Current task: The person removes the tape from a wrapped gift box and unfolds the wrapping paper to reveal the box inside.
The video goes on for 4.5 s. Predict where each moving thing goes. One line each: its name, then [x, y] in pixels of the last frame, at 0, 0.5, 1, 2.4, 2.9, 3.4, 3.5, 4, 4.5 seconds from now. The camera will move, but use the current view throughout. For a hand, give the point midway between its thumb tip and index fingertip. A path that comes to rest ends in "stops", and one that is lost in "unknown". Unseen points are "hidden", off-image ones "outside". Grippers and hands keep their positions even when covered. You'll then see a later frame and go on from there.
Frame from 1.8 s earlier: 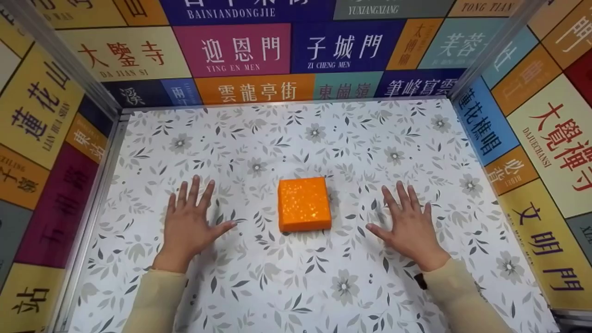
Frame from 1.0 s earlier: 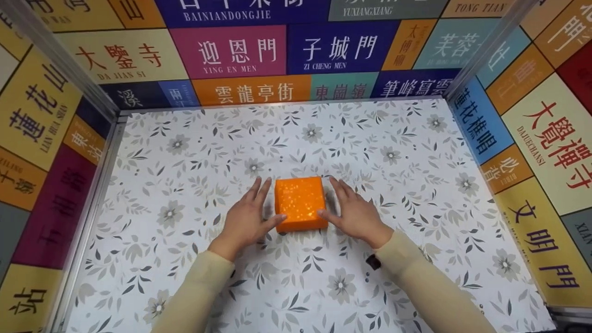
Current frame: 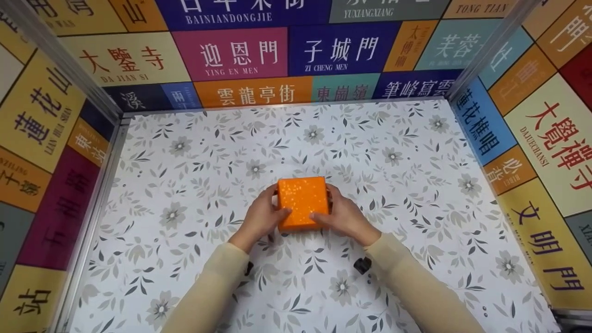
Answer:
gift box wrapped in orange paper: [303, 203] [303, 191] [304, 199] [298, 202] [299, 207] stops
left hand: [290, 191] [288, 183] [285, 180] [287, 196] [292, 207] [296, 213] stops
right hand: [324, 194] [330, 181] [335, 177] [323, 200] [324, 210] [327, 206] [328, 206] [330, 200] [321, 196]

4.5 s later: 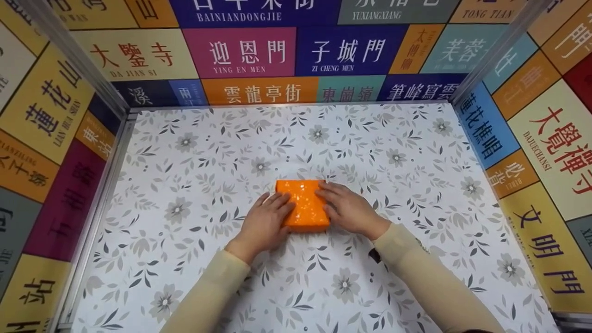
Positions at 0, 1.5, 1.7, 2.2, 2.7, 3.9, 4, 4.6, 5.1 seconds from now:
right hand: [326, 194] [322, 214] [318, 212] [312, 214] [313, 213] [317, 214] [316, 210] [312, 207] [320, 225]

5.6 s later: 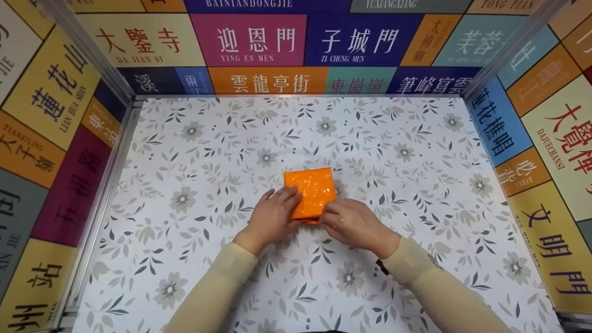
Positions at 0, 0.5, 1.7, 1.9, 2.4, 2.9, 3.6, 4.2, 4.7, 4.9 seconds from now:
left hand: [306, 203] [306, 204] [304, 198] [318, 206] [314, 203] [306, 201] stops
right hand: [327, 218] [330, 210] [328, 196] [328, 196] [331, 199] [328, 206] [319, 204] [321, 206] [322, 205] [325, 211]

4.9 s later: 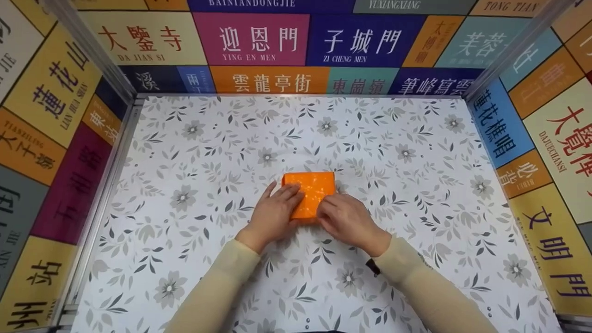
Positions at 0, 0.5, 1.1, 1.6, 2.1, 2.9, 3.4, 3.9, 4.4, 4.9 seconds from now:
right hand: [326, 211] [326, 224] [328, 229] [334, 193] [333, 194] [333, 194] [333, 201] [330, 204] [324, 206] [322, 210]

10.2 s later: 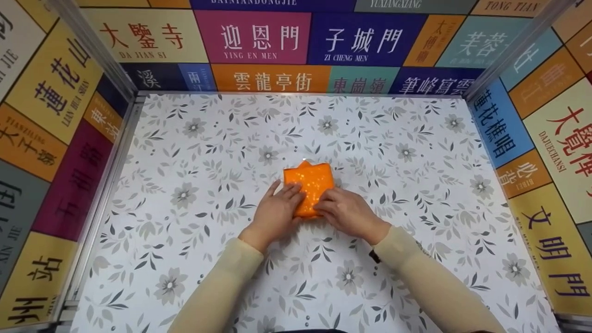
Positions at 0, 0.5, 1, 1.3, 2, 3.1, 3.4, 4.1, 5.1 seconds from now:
right hand: [320, 207] [319, 206] [322, 203] [326, 209] [328, 214] [320, 197] [322, 197] [329, 193] [376, 187]

